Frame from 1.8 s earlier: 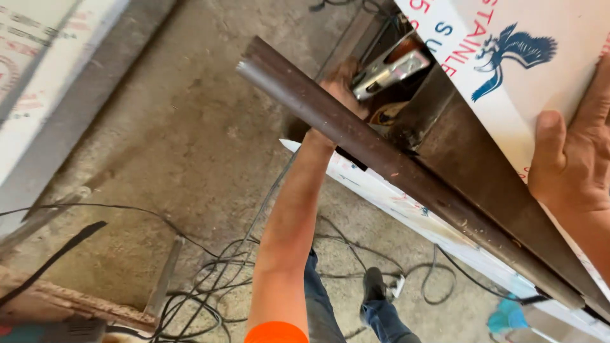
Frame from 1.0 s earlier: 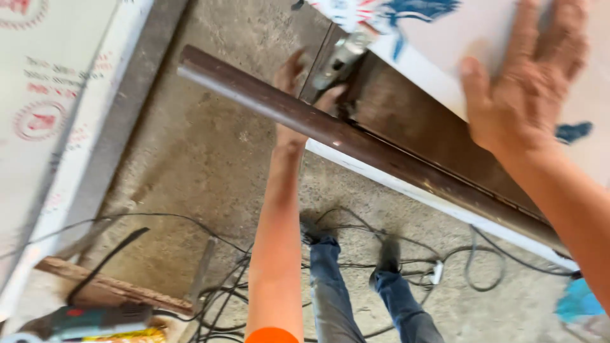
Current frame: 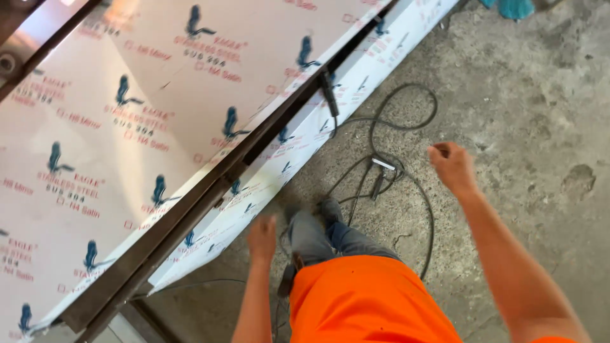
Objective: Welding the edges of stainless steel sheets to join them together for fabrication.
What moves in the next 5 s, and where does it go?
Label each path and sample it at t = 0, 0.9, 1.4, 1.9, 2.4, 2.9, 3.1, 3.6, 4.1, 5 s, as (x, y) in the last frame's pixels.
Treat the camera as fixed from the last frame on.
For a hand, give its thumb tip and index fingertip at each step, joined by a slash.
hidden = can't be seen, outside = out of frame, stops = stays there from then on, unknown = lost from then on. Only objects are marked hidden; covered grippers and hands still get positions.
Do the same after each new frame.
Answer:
black electrode holder: (328, 93) (270, 118) (276, 99) (383, 75) outside outside outside outside outside outside
left hand: (274, 222)/(268, 224) (269, 109)/(255, 108) (260, 97)/(250, 106) (383, 72)/(368, 78) outside outside outside outside outside outside
right hand: (421, 154)/(427, 151) (416, 212)/(415, 221) (445, 124)/(444, 131) (437, 88)/(437, 81) outside outside outside outside outside outside

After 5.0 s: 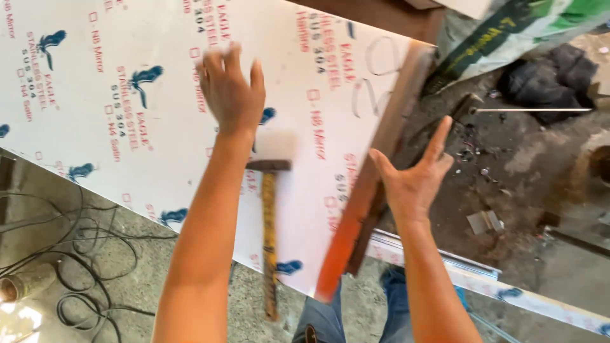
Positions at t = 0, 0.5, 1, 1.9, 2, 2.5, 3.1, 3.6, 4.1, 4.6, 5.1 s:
black electrode holder: (443, 131) (432, 141) (467, 156) (535, 251) (539, 242) (512, 204) (495, 180) (489, 179) (474, 191) (471, 193) (479, 191)
thin welding rod: (532, 111) (500, 100) (553, 131) (512, 153) (513, 150) (488, 117) (469, 101) (463, 91) (444, 104) (440, 108) (445, 107)
blue cloth: hidden hidden (358, 20) (379, 80) (374, 88) (373, 75) (380, 71) (384, 65) (388, 71) (388, 76) (385, 77)
left hand: (259, 65)/(240, 47) outside outside (379, 94)/(380, 73) (372, 91)/(375, 72) (366, 82)/(366, 67) (365, 92)/(378, 59) (373, 88)/(380, 63) (376, 99)/(380, 72) (378, 102)/(380, 76) (375, 102)/(378, 78)
right hand: (375, 154)/(456, 122) (380, 163)/(455, 130) (405, 165)/(492, 151) (517, 273)/(551, 235) (525, 264)/(553, 225) (497, 220)/(514, 196) (480, 198)/(487, 183) (474, 199)/(484, 185) (462, 208)/(467, 188) (459, 210)/(461, 189) (467, 204)/(465, 182)

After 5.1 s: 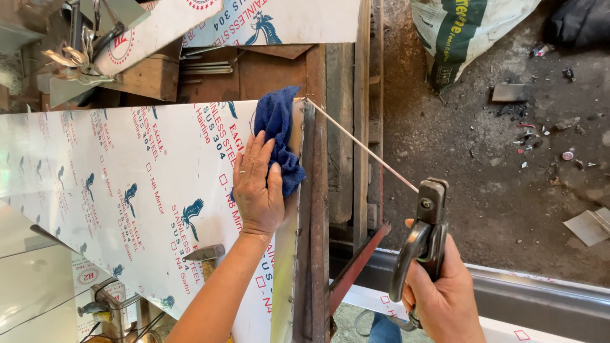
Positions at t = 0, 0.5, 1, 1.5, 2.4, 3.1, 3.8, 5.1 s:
black electrode holder: (424, 238) (450, 225) (455, 223) (454, 225) (451, 230) (447, 229) (446, 228) (442, 228)
thin welding rod: (362, 145) (374, 137) (376, 138) (374, 139) (373, 141) (369, 143) stops
right hand: (405, 258)/(407, 227) (431, 245)/(428, 211) (434, 243)/(430, 211) (436, 244)/(430, 213) (431, 250)/(428, 215) (428, 248)/(424, 214) (427, 246)/(423, 213) (423, 244)/(419, 213)

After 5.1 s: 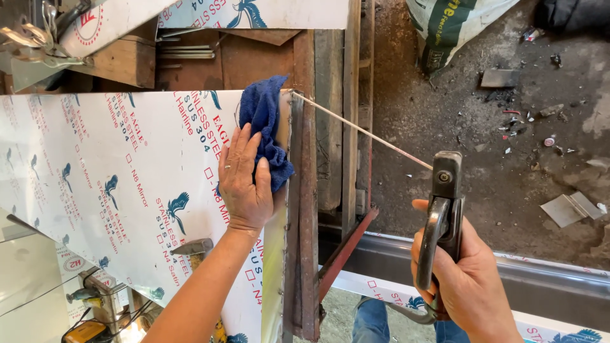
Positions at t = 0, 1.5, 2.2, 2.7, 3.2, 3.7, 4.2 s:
black electrode holder: (442, 221) (452, 220) (455, 221) (442, 220) (441, 222) (443, 218) (414, 224)
thin welding rod: (362, 131) (372, 127) (374, 125) (360, 128) (360, 130) (363, 126) (337, 125)
right hand: (423, 239)/(418, 205) (430, 239)/(426, 203) (428, 246)/(426, 205) (423, 240)/(419, 204) (423, 242)/(419, 205) (424, 240)/(421, 203) (409, 251)/(402, 213)

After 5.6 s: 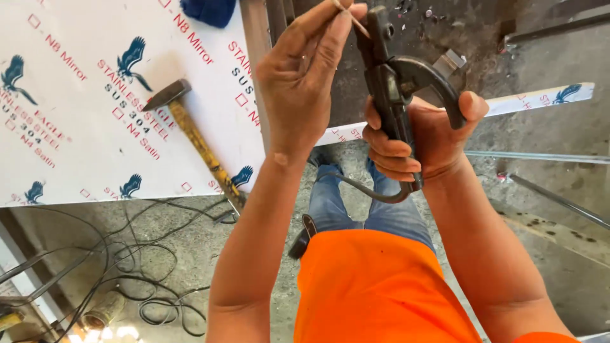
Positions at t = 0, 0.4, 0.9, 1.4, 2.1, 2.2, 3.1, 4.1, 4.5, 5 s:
black electrode holder: (393, 95) (387, 130) (385, 132) (408, 120) (406, 123) (406, 122) (393, 118) (395, 96) (433, 58) outside
thin welding rod: (351, 17) (344, 66) (307, 68) (362, 50) (393, 47) (393, 42) hidden (260, 23) outside outside
blue cloth: (209, 10) (209, 10) (209, 10) (209, 10) (209, 10) (209, 10) (209, 10) (209, 10) (209, 10) outside
left hand: (344, 35)/(341, 8) (327, 86)/(320, 72) (325, 95)/(320, 83) (381, 93)/(378, 79) (393, 82)/(392, 69) (393, 81)/(392, 67) (340, 52)/(347, 48) (347, 41)/(355, 36) (350, 15)/(351, 6) outside
right hand: (478, 94)/(386, 126) (481, 129)/(372, 155) (484, 145)/(360, 150) (488, 120)/(394, 148) (471, 110)/(391, 142) (472, 110)/(392, 142) (449, 150)/(369, 125) (430, 145)/(373, 112) (432, 113)/(403, 74) outside

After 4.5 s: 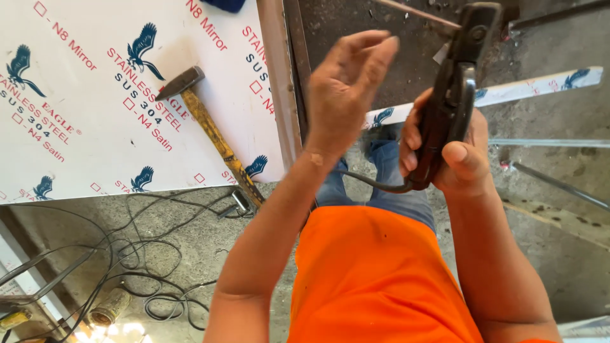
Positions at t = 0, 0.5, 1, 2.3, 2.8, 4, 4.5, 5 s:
black electrode holder: (454, 93) outside outside outside outside outside outside outside
thin welding rod: (415, 11) outside outside outside outside outside outside outside
blue cloth: (225, 4) outside outside outside outside outside stops
left hand: (372, 45)/(372, 35) outside outside outside outside outside stops
right hand: (455, 148)/(422, 102) (432, 12)/outside (378, 3)/outside outside (365, 13)/outside outside outside outside

